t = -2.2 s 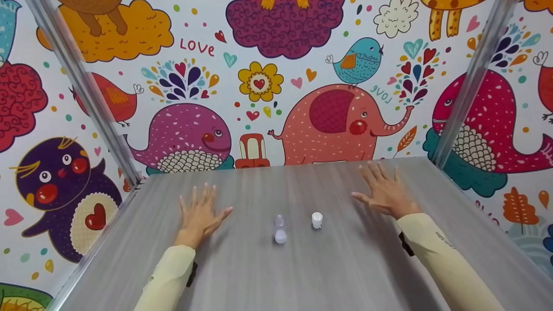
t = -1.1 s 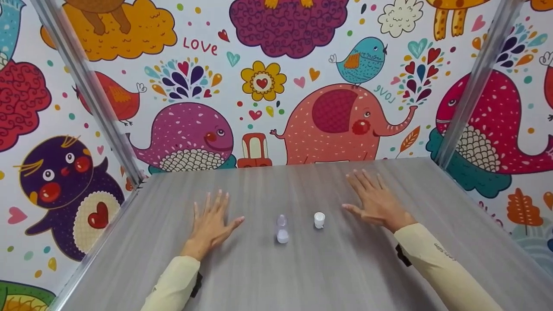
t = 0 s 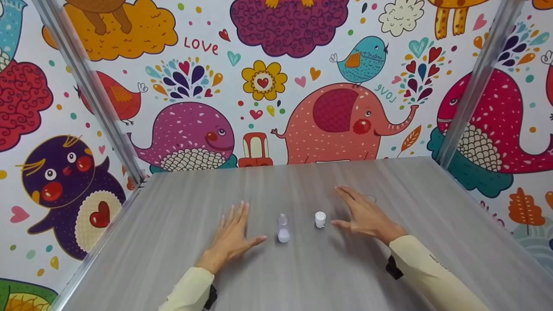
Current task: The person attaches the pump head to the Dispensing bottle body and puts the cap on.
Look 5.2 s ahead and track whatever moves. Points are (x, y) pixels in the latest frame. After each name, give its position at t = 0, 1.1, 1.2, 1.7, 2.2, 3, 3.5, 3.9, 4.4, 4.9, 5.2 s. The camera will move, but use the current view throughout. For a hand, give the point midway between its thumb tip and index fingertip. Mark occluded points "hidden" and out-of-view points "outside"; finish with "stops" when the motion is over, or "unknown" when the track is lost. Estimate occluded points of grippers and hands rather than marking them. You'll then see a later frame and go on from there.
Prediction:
white pump head: (321, 219) (321, 219) (321, 219) (320, 218) (320, 218) (321, 218) (319, 217) (316, 215) (316, 213) (312, 212) (308, 210)
left hand: (256, 225) (277, 229) (279, 229) (285, 229) stops
right hand: (334, 210) (323, 214) (322, 215) (320, 222) (318, 224) (319, 224) (319, 223) (315, 222) (315, 219) (310, 216) (305, 215)

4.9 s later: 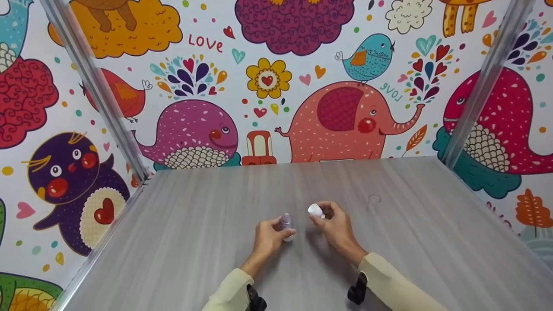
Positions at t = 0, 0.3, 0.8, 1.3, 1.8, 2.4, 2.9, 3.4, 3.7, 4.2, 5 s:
white pump head: (315, 211) (312, 210) (309, 209) (302, 209) (298, 210) (293, 209) (290, 208) (286, 210) stops
right hand: (314, 216) (309, 215) (305, 213) (299, 215) (294, 214) (290, 215) (287, 210) stops

